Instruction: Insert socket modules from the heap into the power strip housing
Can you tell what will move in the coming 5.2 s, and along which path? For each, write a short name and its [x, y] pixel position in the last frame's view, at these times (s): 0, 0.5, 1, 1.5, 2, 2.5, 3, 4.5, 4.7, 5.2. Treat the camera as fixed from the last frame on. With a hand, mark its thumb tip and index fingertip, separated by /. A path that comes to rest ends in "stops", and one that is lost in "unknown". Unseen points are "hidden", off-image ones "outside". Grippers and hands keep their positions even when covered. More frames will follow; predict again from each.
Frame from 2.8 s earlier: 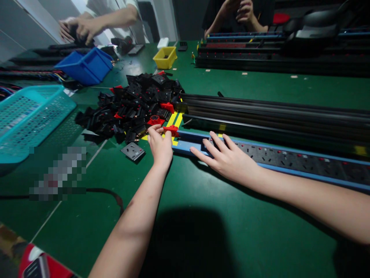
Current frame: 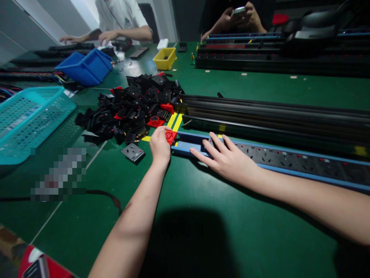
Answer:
red socket module: [170, 137] [170, 137] [173, 138] [171, 138] [170, 138] [173, 139] [174, 138] [192, 143] [197, 144] [200, 143]
long blue power strip housing: [277, 160] [277, 160] [277, 160] [277, 160] [277, 160] [277, 160] [282, 160] [287, 162] stops
left hand: [163, 130]/[171, 132] [164, 130]/[171, 132] [167, 129]/[173, 132] [163, 130]/[171, 132] [163, 128]/[171, 130] [168, 129]/[175, 128] [172, 133]/[174, 128] [189, 135]/[185, 140] [189, 136]/[186, 139] [189, 137]/[188, 141]
right hand: [210, 159]/[192, 151] [210, 159]/[192, 151] [210, 160]/[192, 151] [210, 159]/[191, 151] [210, 159]/[192, 151] [211, 159]/[192, 151] [210, 160]/[194, 149] [209, 160]/[198, 144] [209, 161]/[197, 146] [209, 161]/[196, 148]

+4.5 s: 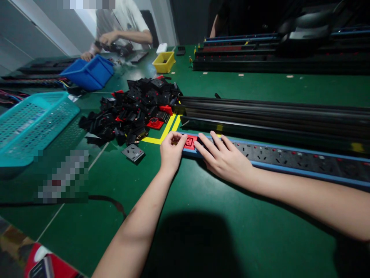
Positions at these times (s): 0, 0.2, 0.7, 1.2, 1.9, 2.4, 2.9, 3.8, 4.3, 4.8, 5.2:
red socket module: [190, 142] [195, 143] [197, 142] [198, 143] [202, 143] [209, 143] stops
black socket module: hidden hidden hidden hidden hidden hidden hidden hidden [152, 133] [159, 132] [160, 130]
left hand: [187, 135]/[183, 140] [186, 136]/[184, 139] [186, 137]/[186, 141] [183, 135]/[184, 138] [180, 132]/[180, 136] [178, 132]/[178, 135] [153, 129]/[155, 130] [151, 133]/[148, 125] [154, 134]/[147, 125] [153, 130]/[154, 126] [161, 131]/[153, 125]
right hand: [207, 159]/[195, 144] [207, 160]/[194, 146] [206, 159]/[193, 147] [207, 159]/[197, 145] [209, 162]/[189, 150] [206, 161]/[196, 148] stops

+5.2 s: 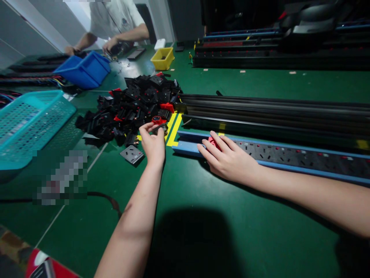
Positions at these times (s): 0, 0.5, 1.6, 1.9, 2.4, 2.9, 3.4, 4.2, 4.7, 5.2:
black socket module: [161, 130] [165, 130] [171, 139] [168, 138] [160, 131] [165, 135] [171, 138] [171, 137] [173, 138] [174, 139]
left hand: [162, 130]/[154, 124] [168, 127]/[166, 128] [170, 131]/[171, 132] [167, 131]/[164, 133] [159, 125]/[154, 122] [157, 124]/[165, 128] [164, 127]/[171, 130] [162, 127]/[171, 131] [166, 128]/[175, 128] [169, 130]/[176, 128]

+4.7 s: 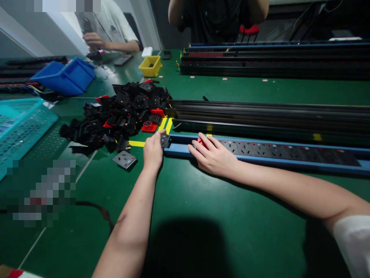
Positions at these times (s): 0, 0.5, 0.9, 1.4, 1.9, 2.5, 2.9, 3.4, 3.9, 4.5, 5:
black socket module: [165, 141] [166, 142] [168, 142] [172, 142] [171, 142] [176, 143] [184, 143] [187, 143] [187, 143] [190, 142] [198, 144]
left hand: [158, 132]/[165, 131] [161, 134]/[167, 132] [162, 135]/[168, 132] [174, 138]/[173, 132] [173, 140]/[167, 138] [175, 140]/[166, 147] [177, 140]/[178, 141] [173, 138]/[180, 142] [168, 136]/[175, 139] [165, 135]/[170, 138] [166, 136]/[171, 138]
right hand: [198, 159]/[189, 147] [198, 158]/[189, 146] [197, 158]/[190, 143] [197, 157]/[189, 141] [193, 156]/[189, 131] [195, 156]/[191, 133] [194, 156]/[192, 129] [195, 155]/[183, 136] [194, 157]/[182, 139] [194, 154]/[179, 146] [193, 158]/[184, 146]

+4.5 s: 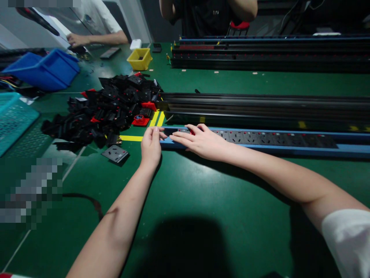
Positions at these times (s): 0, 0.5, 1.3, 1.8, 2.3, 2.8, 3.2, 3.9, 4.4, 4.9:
black socket module: [183, 134] [191, 136] hidden hidden hidden hidden hidden hidden hidden hidden
red socket module: [140, 121] [140, 121] [140, 121] [140, 121] [157, 124] [156, 121] [156, 121] [157, 122] stops
heap of black and red socket modules: [110, 110] [110, 110] [110, 110] [114, 110] [124, 112] [121, 109] [118, 111] stops
left hand: [157, 127]/[163, 131] [158, 128]/[163, 131] [63, 100]/[66, 97] [72, 118]/[62, 122] [89, 118]/[83, 122] [99, 109]/[84, 102] [152, 128]/[148, 120] [157, 129]/[155, 119] [157, 131]/[152, 117] [158, 128]/[154, 121]
right hand: [187, 145]/[171, 137] [186, 149]/[177, 138] [187, 147]/[179, 139] [187, 146]/[180, 141] [185, 146]/[181, 140] [187, 147]/[181, 139] stops

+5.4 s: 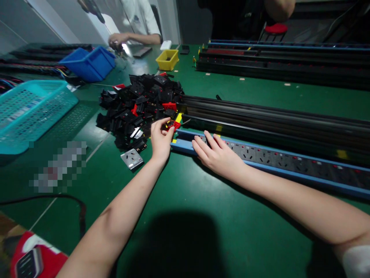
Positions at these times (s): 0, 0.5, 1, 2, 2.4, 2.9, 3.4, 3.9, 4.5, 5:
red socket module: [174, 125] [171, 128] [167, 126] [166, 122] [166, 125] [163, 122] [164, 125] [168, 133] [170, 134] [174, 136]
left hand: [173, 128]/[171, 119] [175, 134]/[174, 124] [171, 128]/[166, 119] [169, 121]/[162, 119] [172, 124]/[161, 119] [166, 121]/[160, 118] [160, 118]/[161, 116] [161, 122]/[169, 127] [164, 122]/[172, 128] [172, 126]/[168, 136]

